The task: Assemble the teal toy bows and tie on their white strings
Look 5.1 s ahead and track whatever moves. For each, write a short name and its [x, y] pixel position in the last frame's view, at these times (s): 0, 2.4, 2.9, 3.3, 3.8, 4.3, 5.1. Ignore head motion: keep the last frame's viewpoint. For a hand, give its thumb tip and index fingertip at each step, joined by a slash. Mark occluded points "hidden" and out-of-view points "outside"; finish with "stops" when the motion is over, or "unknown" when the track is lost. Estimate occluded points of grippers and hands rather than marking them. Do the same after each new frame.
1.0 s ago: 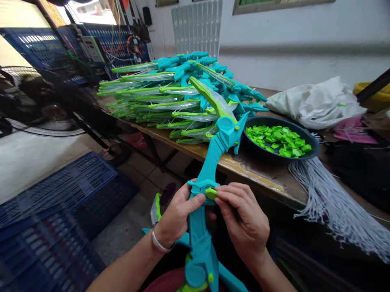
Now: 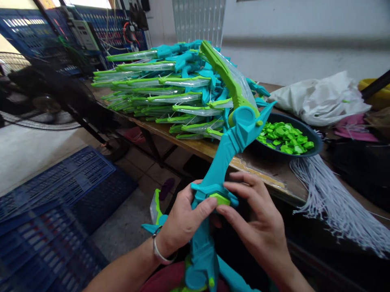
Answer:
teal toy bow with green tips: [208, 195] [214, 244] [210, 237] [207, 243] [190, 253] [209, 251] [195, 163]
small green plastic cap: [219, 200] hidden hidden hidden hidden hidden [203, 161]
right hand: [222, 204]/[222, 187] [311, 164]/[280, 157] [359, 223]/[270, 184] [283, 209]/[260, 195] [258, 225]/[238, 210] [287, 216]/[260, 205] [302, 201]/[306, 201]

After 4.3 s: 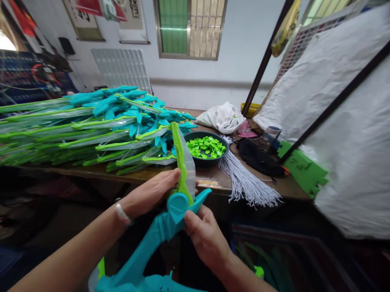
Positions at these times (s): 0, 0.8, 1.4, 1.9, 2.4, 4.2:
teal toy bow with green tips: [122, 282] [119, 198] [63, 197] [74, 246] [78, 280] [80, 285]
small green plastic cap: hidden [126, 193] [45, 204] [76, 241] [78, 283] [78, 290]
white string: hidden hidden [233, 197] [188, 217] [156, 229] [199, 208]
left hand: [181, 169]/[194, 174] [121, 205]/[124, 200] [96, 195]/[86, 197] [116, 229]/[110, 221] [129, 257]/[124, 242] [131, 258]/[127, 250]
right hand: [188, 211]/[180, 211] [231, 190]/[234, 189] [237, 196]/[237, 193] [176, 282]/outside outside [207, 210]/[207, 211]

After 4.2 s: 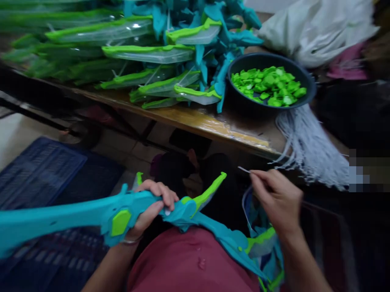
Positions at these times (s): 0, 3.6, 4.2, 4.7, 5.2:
teal toy bow with green tips: [122, 217] outside outside outside hidden

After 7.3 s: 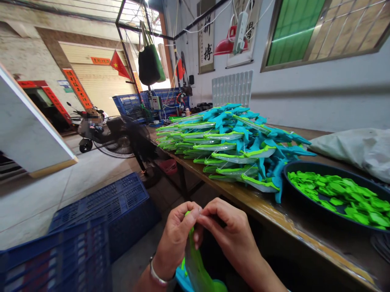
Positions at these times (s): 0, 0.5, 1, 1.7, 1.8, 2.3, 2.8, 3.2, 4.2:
teal toy bow with green tips: [195, 269] [194, 274] [197, 278] [198, 282] [198, 282] [197, 283] [201, 286] [205, 289] [210, 290]
white string: [200, 214] [207, 229] [208, 232] [205, 218] [205, 218] [205, 220] [207, 224] [217, 232] [236, 260]
left hand: [199, 207]/[202, 222] [201, 212]/[202, 221] [201, 216]/[203, 226] [202, 215]/[204, 227] [202, 215]/[204, 226] [202, 212]/[205, 226] [203, 212]/[205, 228] [205, 212]/[206, 227] [213, 222]/[214, 236]
right hand: [201, 215]/[202, 222] [206, 213]/[202, 222] [205, 215]/[204, 224] [209, 219]/[209, 228] [210, 218]/[210, 228] [210, 221]/[210, 222] [213, 222]/[212, 231] [231, 233]/[232, 245] [249, 232]/[255, 237]

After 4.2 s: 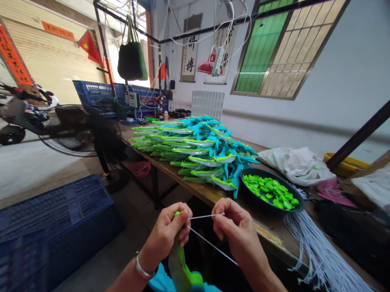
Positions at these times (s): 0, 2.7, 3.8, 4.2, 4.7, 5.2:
teal toy bow with green tips: [180, 274] [208, 128] [208, 128] hidden hidden hidden
teal toy bow with green tips: hidden [197, 262] outside [181, 275] [180, 272] [186, 267]
small green plastic cap: hidden hidden hidden [191, 272] [185, 283] [190, 276]
left hand: [189, 209]/[188, 222] [192, 253]/[198, 245] [171, 281]/[177, 260] [179, 270]/[182, 251] [180, 282]/[182, 255] [191, 287]/[191, 249]
right hand: [214, 212]/[218, 217] [205, 265]/[207, 248] unknown

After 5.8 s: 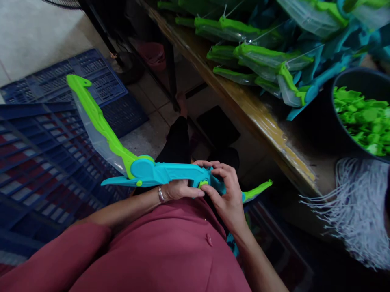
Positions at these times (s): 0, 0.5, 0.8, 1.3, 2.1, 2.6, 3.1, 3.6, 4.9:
teal toy bow with green tips: [204, 178] [205, 178] [206, 178] [208, 176] [202, 176] [199, 177] [197, 178] [197, 179] [194, 183]
small green plastic cap: [204, 185] [209, 184] [210, 186] [211, 184] [205, 182] [201, 183] [200, 186] [200, 184] hidden
left hand: [206, 195]/[213, 164] [208, 191]/[214, 161] [208, 196]/[216, 161] [211, 194]/[220, 164] [208, 193]/[214, 166] [204, 194]/[211, 167] [197, 184]/[210, 165] [202, 190]/[208, 177] [205, 192]/[201, 192]
right hand: [204, 183]/[211, 174] [207, 192]/[209, 177] [209, 193]/[211, 181] [211, 191]/[214, 180] [205, 192]/[205, 185] [201, 194]/[201, 187] [199, 192]/[201, 184] [201, 191]/[202, 179] [179, 155]/[185, 140]

